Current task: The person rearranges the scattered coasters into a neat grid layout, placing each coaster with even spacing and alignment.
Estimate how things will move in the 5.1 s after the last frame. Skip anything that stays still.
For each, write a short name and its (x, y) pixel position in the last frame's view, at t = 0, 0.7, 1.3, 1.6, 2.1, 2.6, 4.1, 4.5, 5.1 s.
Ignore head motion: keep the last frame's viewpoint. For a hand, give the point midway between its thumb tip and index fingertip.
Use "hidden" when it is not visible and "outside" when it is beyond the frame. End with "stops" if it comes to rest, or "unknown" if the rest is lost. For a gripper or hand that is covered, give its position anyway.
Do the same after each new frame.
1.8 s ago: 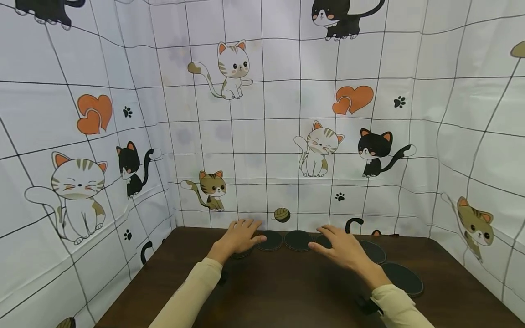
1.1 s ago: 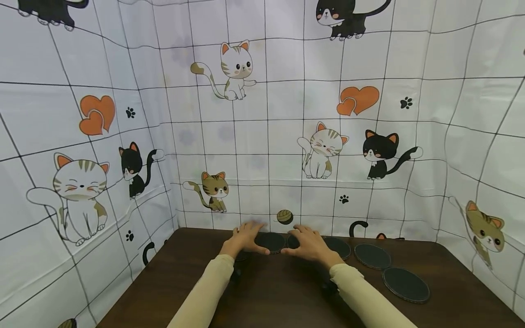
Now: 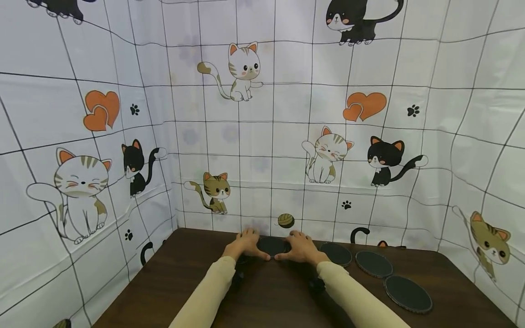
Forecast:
dark round coaster: (273, 246) (276, 236) (293, 246) (285, 264) (278, 275) (275, 279) (274, 282) stops
left hand: (266, 245) (272, 238) (283, 248) (275, 265) (266, 277) (264, 281) (264, 286) (272, 276) (294, 244)
right hand: (281, 249) (288, 242) (306, 252) (300, 267) (290, 279) (288, 282) (288, 288) (291, 278) (320, 252)

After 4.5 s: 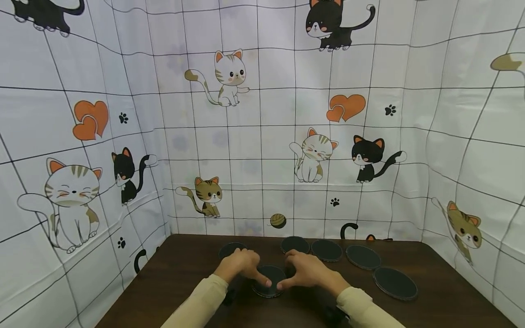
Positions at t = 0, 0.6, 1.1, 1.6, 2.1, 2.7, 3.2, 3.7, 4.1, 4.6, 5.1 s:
dark round coaster: (296, 246) (296, 246) (296, 246) (297, 244) (297, 242) (299, 245) (299, 246) (299, 247) (299, 247) (301, 254) (308, 274)
left hand: (265, 274) (286, 242) (288, 252) (290, 251) (289, 247) (290, 251) (292, 251) (292, 251) (292, 250) (294, 258) (301, 276)
right hand: (284, 275) (311, 248) (310, 250) (307, 249) (307, 248) (309, 251) (310, 250) (308, 250) (310, 250) (314, 257) (321, 275)

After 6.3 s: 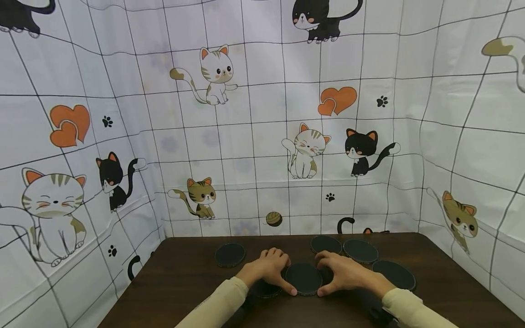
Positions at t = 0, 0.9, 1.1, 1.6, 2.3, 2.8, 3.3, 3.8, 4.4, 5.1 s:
dark round coaster: (326, 246) (326, 246) (326, 246) (326, 246) (326, 246) (326, 246) (326, 245) (331, 246) (344, 268) (346, 277)
left hand: (294, 279) (307, 246) (311, 239) (314, 239) (312, 248) (315, 249) (317, 247) (320, 250) (332, 271) (334, 282)
right hand: (319, 280) (331, 259) (333, 252) (336, 242) (339, 248) (338, 250) (338, 249) (344, 244) (358, 267) (362, 278)

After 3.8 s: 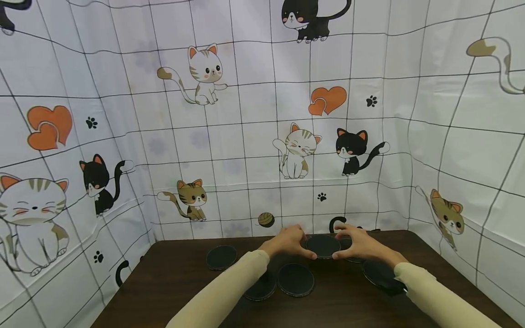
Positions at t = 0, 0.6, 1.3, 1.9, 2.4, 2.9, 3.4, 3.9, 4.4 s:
dark round coaster: (322, 246) (335, 267) (338, 276) (335, 278) stops
left hand: (312, 250) (324, 270) (326, 281) (324, 280) (321, 281) (321, 281) (322, 281) (325, 276) (337, 248)
right hand: (335, 244) (350, 266) (353, 277) (350, 279) (348, 280) (348, 281) (348, 280) (349, 277) (356, 255)

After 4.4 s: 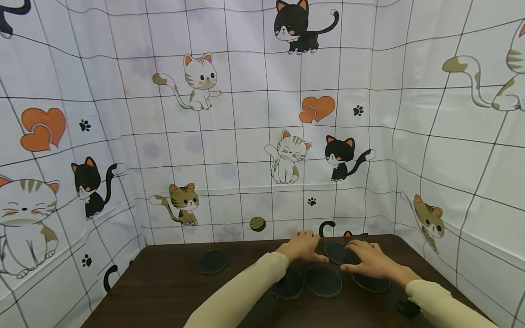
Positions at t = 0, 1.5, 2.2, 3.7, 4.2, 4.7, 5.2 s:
dark round coaster: (340, 253) (339, 252) (337, 249) (338, 307) (339, 320) (337, 319) (335, 315)
left hand: (326, 251) (330, 258) (325, 259) (323, 315) outside outside (318, 325)
right hand: (345, 257) (350, 256) (345, 252) (350, 307) (352, 323) (350, 324) (348, 319)

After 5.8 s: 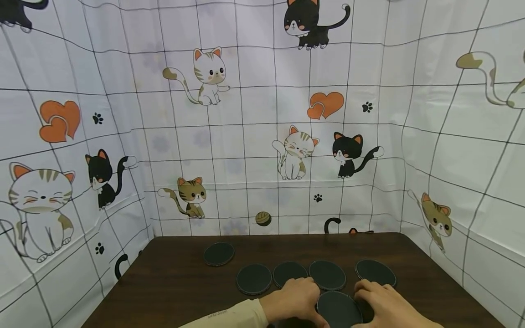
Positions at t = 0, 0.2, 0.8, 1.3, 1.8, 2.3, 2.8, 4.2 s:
dark round coaster: (376, 273) (376, 273) (376, 273) (376, 273) (376, 273) (377, 273) (377, 273) (318, 281)
left hand: (319, 317) (319, 308) (347, 279) (363, 274) (368, 276) (366, 276) (366, 274) (310, 285)
right hand: (355, 312) (359, 310) (380, 296) (399, 284) (394, 282) (390, 280) (390, 274) (335, 285)

